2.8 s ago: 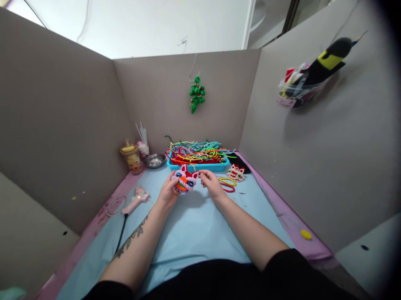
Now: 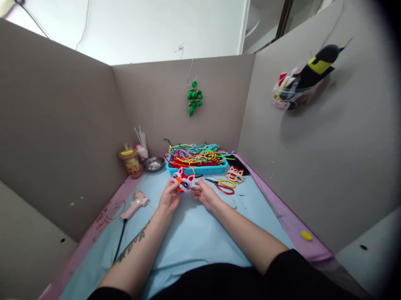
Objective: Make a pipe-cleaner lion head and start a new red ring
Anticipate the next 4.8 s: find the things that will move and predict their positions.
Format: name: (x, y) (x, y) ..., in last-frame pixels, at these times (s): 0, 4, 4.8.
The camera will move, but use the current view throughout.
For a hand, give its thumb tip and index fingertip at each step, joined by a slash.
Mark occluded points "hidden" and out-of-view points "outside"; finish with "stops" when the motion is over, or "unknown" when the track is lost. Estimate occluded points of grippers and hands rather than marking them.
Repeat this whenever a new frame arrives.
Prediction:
pink pipe-cleaner lion head with orange mouth: (182, 181) (189, 194) (189, 194)
right hand: (200, 178)/(195, 183) (205, 174)/(203, 176) (208, 171)/(208, 170)

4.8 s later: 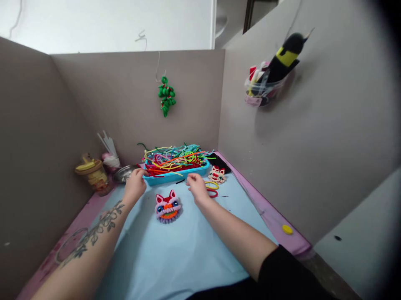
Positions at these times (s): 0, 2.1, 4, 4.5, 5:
red pipe cleaner: hidden hidden hidden (143, 160) (102, 134)
orange-red pipe cleaner: (154, 176) (164, 177) (164, 177) hidden hidden
left hand: (143, 179)/(148, 175) (155, 201)/(160, 193) unknown
right hand: (188, 176)/(188, 175) (169, 160)/(166, 161) (156, 166)/(155, 167) (141, 163)/(141, 163) (110, 113)/(113, 114)

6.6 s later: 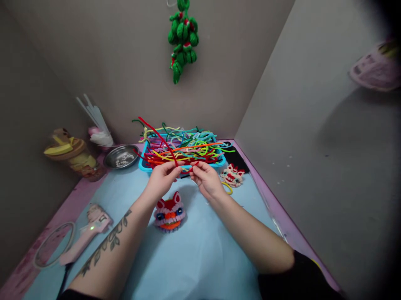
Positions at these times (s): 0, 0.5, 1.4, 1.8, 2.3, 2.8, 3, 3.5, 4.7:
red pipe cleaner: (168, 148) (178, 152) (177, 153) (182, 153) (176, 155) (177, 156) (177, 157) (182, 151) (190, 171)
left hand: (183, 169)/(184, 164) (185, 171)/(188, 165) (189, 173)/(187, 176) (189, 173)/(187, 177) (184, 167)/(181, 172) (185, 168)/(183, 172) (185, 168)/(183, 172) (190, 173)/(191, 176) (188, 173)/(187, 182)
right hand: (192, 166)/(192, 165) (192, 170)/(194, 168) (187, 175)/(191, 177) (185, 178)/(190, 180) (188, 177)/(187, 178) (187, 179)/(189, 180) (187, 179)/(189, 180) (188, 177)/(188, 178) (195, 174)/(191, 175)

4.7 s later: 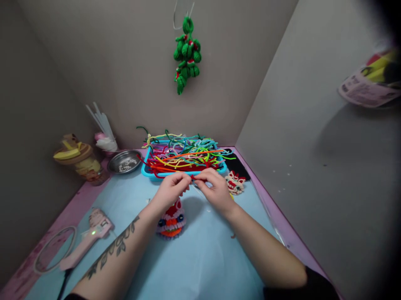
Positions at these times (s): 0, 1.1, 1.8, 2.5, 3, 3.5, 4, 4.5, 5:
red pipe cleaner: (192, 178) (196, 191) (192, 180) (187, 225) (177, 217) (166, 209) (181, 171) (183, 175) (204, 194)
left hand: (191, 179)/(189, 188) (193, 193)/(192, 197) (189, 180)/(189, 184) (195, 184)/(189, 189) (194, 183)/(194, 188) (196, 183)/(196, 185) (199, 187)/(202, 189) (199, 190)/(193, 193) (204, 196)/(196, 200)
right hand: (197, 181)/(194, 181) (200, 185)/(194, 189) (195, 185)/(191, 185) (196, 186)/(193, 184) (199, 185)/(196, 186) (201, 181)/(200, 184) (204, 181)/(202, 187) (205, 190)/(192, 190) (204, 192)/(203, 195)

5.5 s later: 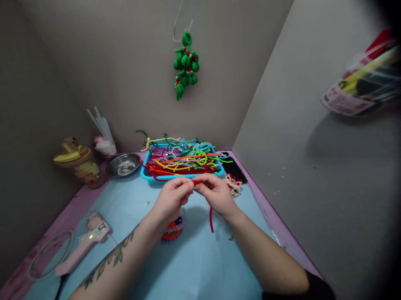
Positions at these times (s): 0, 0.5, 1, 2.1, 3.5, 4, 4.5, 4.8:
red pipe cleaner: (211, 212) (205, 214) (217, 223) (174, 180) (196, 181) (203, 214) (198, 231) (205, 226)
right hand: (194, 185)/(193, 182) (195, 183)/(197, 185) (199, 180)/(197, 178) (200, 184)/(202, 187) (194, 186)/(197, 185) (199, 180)/(194, 182) (196, 189)/(190, 185) (198, 189)/(194, 187)

